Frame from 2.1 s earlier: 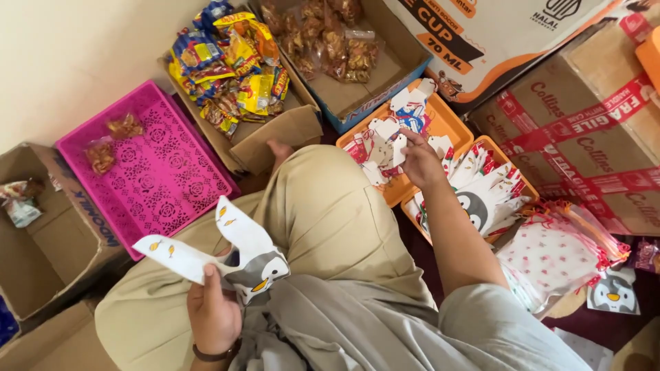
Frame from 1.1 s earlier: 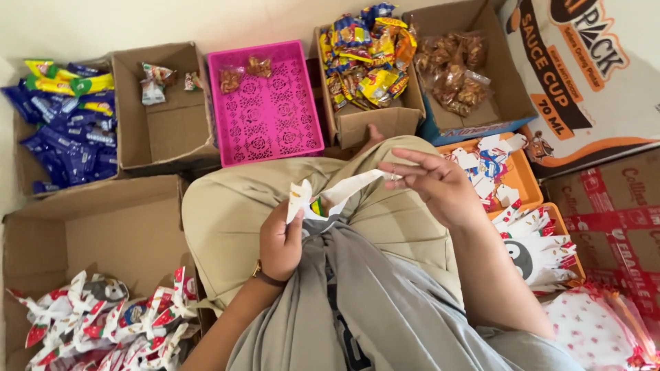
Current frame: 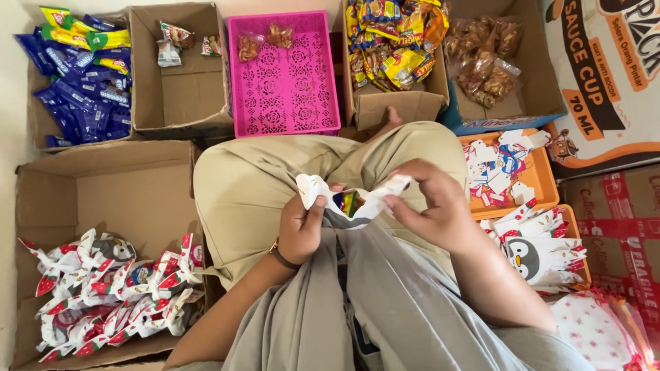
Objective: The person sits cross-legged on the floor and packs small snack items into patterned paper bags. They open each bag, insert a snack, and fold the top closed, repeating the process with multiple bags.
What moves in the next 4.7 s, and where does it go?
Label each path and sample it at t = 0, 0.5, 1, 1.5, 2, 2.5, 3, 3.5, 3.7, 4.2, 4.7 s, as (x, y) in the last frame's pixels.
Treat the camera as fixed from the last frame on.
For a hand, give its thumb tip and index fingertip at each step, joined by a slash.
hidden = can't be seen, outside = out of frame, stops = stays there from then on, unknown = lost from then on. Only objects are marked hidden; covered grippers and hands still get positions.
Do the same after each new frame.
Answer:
penguin-print bag with long ears: (348, 211) (345, 214) (345, 215) (342, 211) (346, 206) (352, 203) (338, 227) (346, 222) (352, 225) (324, 204) (338, 199)
left hand: (325, 194)/(340, 191) (314, 189)/(336, 185) (318, 186)/(337, 191) (307, 175)/(323, 192) (322, 178)/(314, 151) (345, 191)/(337, 148) (329, 184)/(339, 150) (331, 177)/(353, 171) (339, 186)/(340, 191) (306, 161)/(305, 164) (353, 189)/(342, 188)
right hand: (385, 199)/(392, 175) (380, 189)/(377, 187) (362, 195)/(380, 182) (370, 181)/(380, 147) (362, 177)/(355, 165) (355, 184)/(350, 181) (368, 202)/(349, 212) (365, 186)/(358, 190) (361, 190)/(356, 194) (352, 216)/(353, 219) (346, 194)/(338, 187)

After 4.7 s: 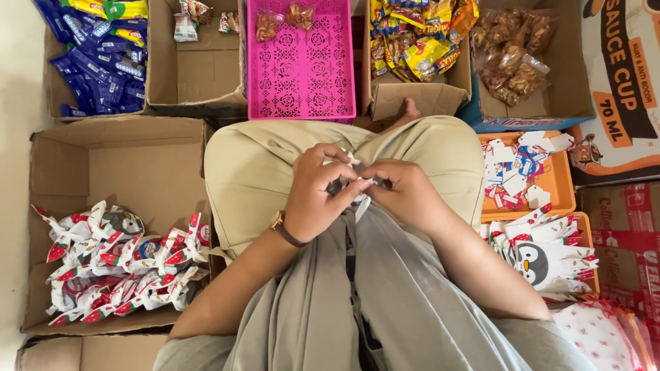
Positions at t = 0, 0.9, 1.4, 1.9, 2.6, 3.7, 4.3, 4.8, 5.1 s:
penguin-print bag with long ears: (351, 190) (308, 186) (265, 208) (175, 199) (97, 220) hidden hidden hidden hidden
red and white paper tag: hidden (321, 205) (299, 190) (192, 182) (131, 208) hidden hidden hidden hidden
penguin-print bag with long ears: (533, 264) (533, 264) (533, 264) (533, 264) (533, 264) (533, 264) (533, 264) (568, 252) (579, 194)
left hand: (367, 181)/(356, 179) (324, 169)/(320, 171) (280, 179)/(274, 189) (178, 178)/(178, 174) (141, 221)/(128, 212) (250, 118)/(242, 99) (255, 122)/(252, 109) (250, 122)/(248, 109) (265, 128)/(266, 114)
right hand: (359, 185)/(352, 177) (348, 197)/(350, 187) (310, 192)/(309, 186) (305, 188)/(307, 189) (354, 148)/(354, 147) (570, 192)/(573, 194) (531, 258)/(525, 254) (585, 250)/(575, 237) (606, 186)/(594, 173)

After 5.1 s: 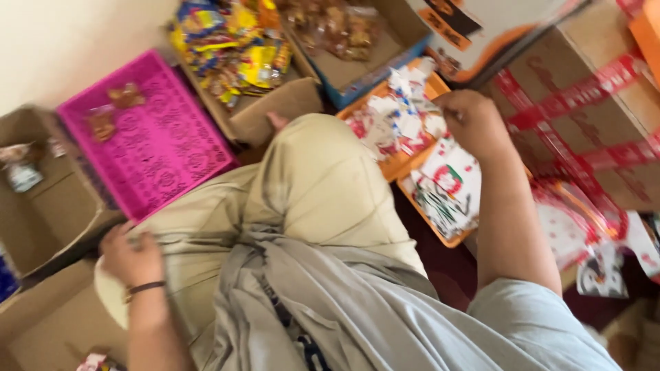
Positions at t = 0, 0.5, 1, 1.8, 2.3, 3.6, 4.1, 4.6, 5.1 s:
penguin-print bag with long ears: (445, 122) (254, 215) (245, 209) (242, 220) (246, 236) (267, 177) (253, 231) (254, 221) (256, 217)
left hand: (142, 235)/(134, 222) (170, 213)/(222, 218) (240, 223)/(224, 200) (210, 235)/(206, 228) (191, 236)/(199, 215) (254, 238)/(227, 187) (243, 203)/(249, 186) (239, 194)/(243, 178) (227, 202)/(241, 164)
right hand: (451, 112)/(436, 105) (252, 242)/(245, 249) (242, 235)/(242, 228) (251, 224)/(256, 222) (246, 252)/(213, 240) (250, 167)/(247, 181) (252, 246)/(242, 247) (344, 35)/(351, 25) (345, 44)/(353, 40)

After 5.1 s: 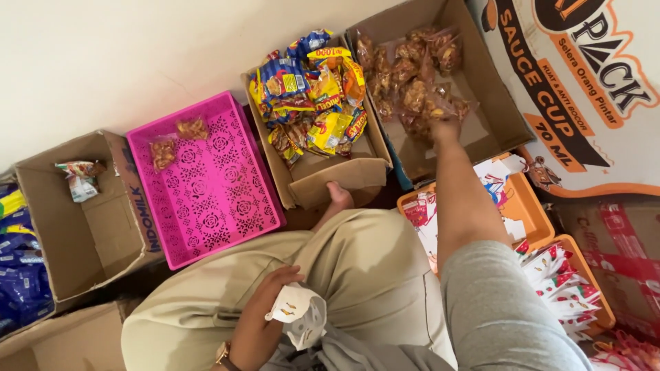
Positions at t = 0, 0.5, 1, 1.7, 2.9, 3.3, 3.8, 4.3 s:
penguin-print bag with long ears: (301, 316) (288, 353) outside outside outside outside outside outside
clear packet of brown snacks: (438, 109) (390, 166) outside outside hidden hidden outside hidden
left hand: (279, 316)/(303, 279) (264, 343)/(287, 307) outside outside outside outside outside outside
right hand: (430, 118)/(440, 112) (403, 162)/(397, 131) outside outside outside outside outside outside

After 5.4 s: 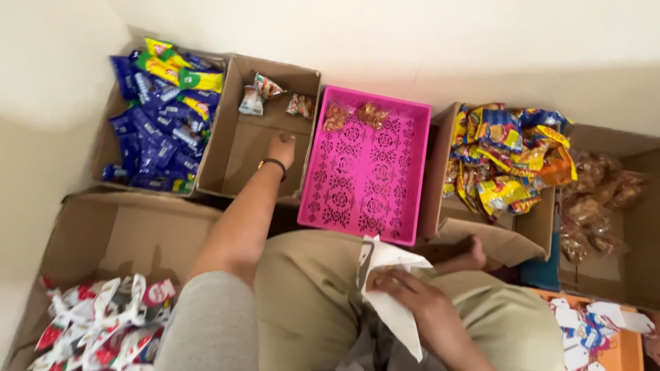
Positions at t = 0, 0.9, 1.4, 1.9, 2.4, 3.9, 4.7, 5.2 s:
penguin-print bag with long ears: (384, 280) (382, 284) (355, 351) outside outside outside (310, 314) (323, 314)
small white, green and orange snack packet: (300, 105) (293, 117) outside outside outside hidden hidden hidden
left hand: (290, 139)/(295, 146) (292, 124)/(279, 112) outside outside outside/(295, 331) outside/(297, 339) (182, 175)/(167, 169) (176, 175)/(172, 169)
right hand: (392, 303)/(372, 288) (387, 304)/(372, 285) outside/(342, 358) outside outside outside (330, 340)/(309, 323) (338, 332)/(316, 316)

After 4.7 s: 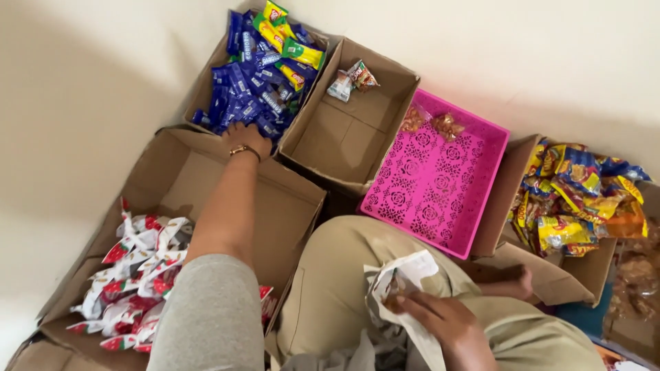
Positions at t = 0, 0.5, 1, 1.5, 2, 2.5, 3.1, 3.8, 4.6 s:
penguin-print bag with long ears: (400, 294) (397, 298) (403, 309) (404, 317) (398, 313) outside outside outside outside
blue wrapped snack bar: hidden hidden hidden (255, 134) (283, 139) outside outside (389, 359) (442, 363)
left hand: (268, 139)/(253, 130) (262, 137)/(257, 131) (258, 149)/(267, 145) (278, 146)/(278, 143) (281, 147)/(270, 135) outside outside (376, 335)/(400, 331) outside/(445, 352)
right hand: (419, 322)/(398, 302) (409, 319)/(393, 298) (419, 331)/(402, 315) (419, 333)/(400, 318) (414, 331)/(398, 314) outside/(387, 370) outside outside outside/(560, 363)

